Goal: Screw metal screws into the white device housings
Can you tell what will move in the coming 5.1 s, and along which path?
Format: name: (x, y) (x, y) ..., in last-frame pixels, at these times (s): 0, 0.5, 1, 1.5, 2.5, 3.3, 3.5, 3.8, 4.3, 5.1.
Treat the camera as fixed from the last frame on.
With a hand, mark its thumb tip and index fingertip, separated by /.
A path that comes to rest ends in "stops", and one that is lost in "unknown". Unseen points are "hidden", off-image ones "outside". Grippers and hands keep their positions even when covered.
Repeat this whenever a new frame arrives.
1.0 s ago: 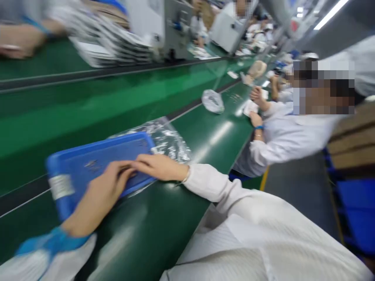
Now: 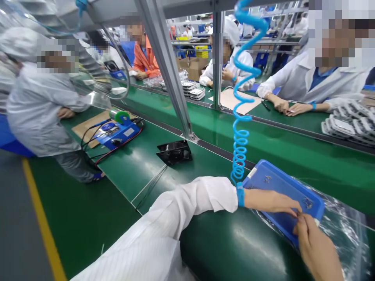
left hand: (291, 215)/(303, 214) (286, 211)/(300, 211) (281, 210)/(296, 218) (288, 216)/(296, 218) (299, 222)/(292, 216) (297, 222)/(293, 216) (295, 223)/(290, 216) (297, 217)/(291, 216) (298, 214)/(290, 212) (295, 210)/(290, 211)
right hand: (296, 218)/(294, 224) (294, 216)/(292, 218) (292, 219)/(292, 222) (296, 221)/(299, 215) (296, 219)/(302, 216) unknown

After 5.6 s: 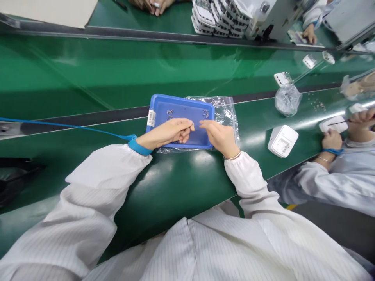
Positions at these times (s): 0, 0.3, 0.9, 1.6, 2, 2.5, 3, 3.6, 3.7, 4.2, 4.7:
white device housing: (283, 140) (283, 140) (283, 140) (283, 140) (283, 140) (283, 140) (283, 140) (283, 140) (277, 137) (217, 172) (187, 179)
yellow-green screwdriver: hidden hidden hidden hidden hidden (215, 128) (227, 136) (254, 166) hidden hidden hidden
left hand: (195, 123)/(193, 131) (191, 124)/(194, 120) (193, 127)/(197, 115) (195, 132)/(198, 119) (196, 130)/(196, 120) (194, 128)/(193, 124) (201, 147)/(193, 145) (198, 161)/(191, 162) (195, 163)/(189, 163) (192, 181)/(188, 181) (181, 177)/(184, 175)
right hand: (208, 128)/(198, 127) (202, 127)/(197, 121) (196, 130)/(195, 126) (199, 130)/(198, 125) (199, 130)/(198, 126) (204, 123)/(203, 120) (221, 130)/(219, 128) (249, 154)/(247, 151) (260, 150)/(263, 144) (208, 190)/(202, 171) (188, 197)/(171, 187)

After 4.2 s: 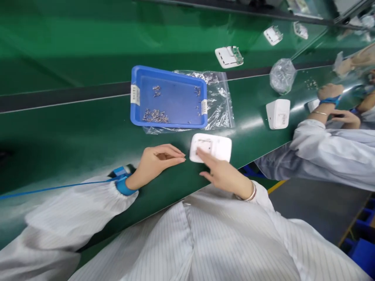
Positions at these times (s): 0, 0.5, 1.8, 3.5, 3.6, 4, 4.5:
white device housing: (211, 148) (184, 156) (185, 154) (183, 155) (189, 152) (116, 82) outside
left hand: (186, 159)/(181, 160) (174, 158)/(178, 155) (179, 151)/(181, 136) (182, 158)/(182, 130) (193, 165)/(192, 134) (146, 102)/(46, 29) (54, 37)/outside
right hand: (203, 169)/(196, 151) (183, 177)/(165, 168) (197, 162)/(186, 165) (165, 190)/(185, 181) (182, 144)/(183, 149) (192, 120)/(190, 123) (191, 115)/(190, 116)

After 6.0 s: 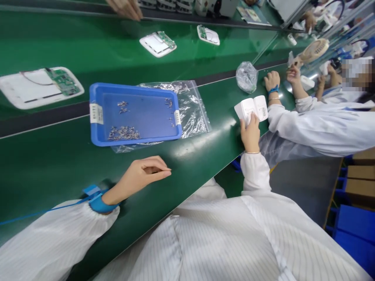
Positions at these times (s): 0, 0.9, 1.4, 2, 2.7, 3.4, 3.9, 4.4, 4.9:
white device housing: (246, 110) (161, 174) (161, 174) (156, 178) (150, 182) (144, 185) outside outside outside
yellow-green screwdriver: hidden hidden hidden (160, 175) (134, 176) (191, 159) hidden hidden hidden
left hand: (170, 175)/(170, 175) (156, 176)/(157, 177) (157, 171)/(158, 167) (158, 172)/(161, 156) (155, 172)/(163, 163) (158, 180)/(163, 159) (123, 148)/outside (17, 93)/outside (158, 138)/(161, 128)
right hand: (240, 121)/(247, 116) (162, 200)/(143, 192) (160, 204)/(144, 193) (155, 164)/(176, 174) (124, 138)/(147, 155) (171, 181)/(189, 180) (173, 127)/(175, 126) (173, 130)/(170, 129) (167, 133)/(162, 132)

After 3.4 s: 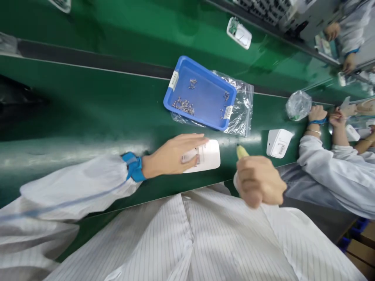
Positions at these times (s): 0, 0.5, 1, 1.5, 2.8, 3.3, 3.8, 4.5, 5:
white device housing: (201, 155) (188, 72) outside outside outside hidden hidden hidden hidden
white device housing: (279, 143) (279, 143) (279, 143) (279, 143) (283, 142) (223, 152) (207, 155) (205, 156) (203, 155)
yellow-green screwdriver: (242, 153) hidden hidden hidden hidden hidden hidden hidden (216, 153)
left hand: (201, 157)/(211, 142) (199, 118)/(147, 41) (136, 42)/outside (220, 122)/(219, 115) (208, 142)/(204, 143) (207, 156)/(204, 156) (201, 153)/(201, 153) (203, 151)/(204, 138) (203, 150)/(208, 140)
right hand: (220, 163)/(227, 169) (221, 118)/(221, 118) (219, 121)/(216, 119) (225, 122)/(220, 119) (261, 138)/(283, 134) (209, 179)/(207, 158) (198, 175)/(186, 168) (196, 177)/(185, 170) (267, 135)/(227, 155)

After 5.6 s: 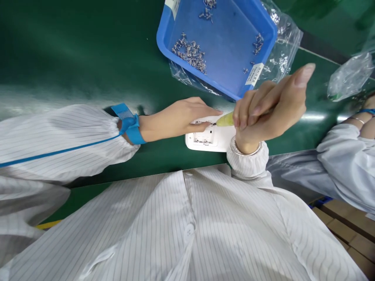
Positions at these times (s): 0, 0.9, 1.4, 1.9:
white device housing: (210, 134) (214, 131) (218, 129) hidden
left hand: (212, 127)/(222, 118) (209, 125)/(226, 113) (208, 144)/(230, 105) unknown

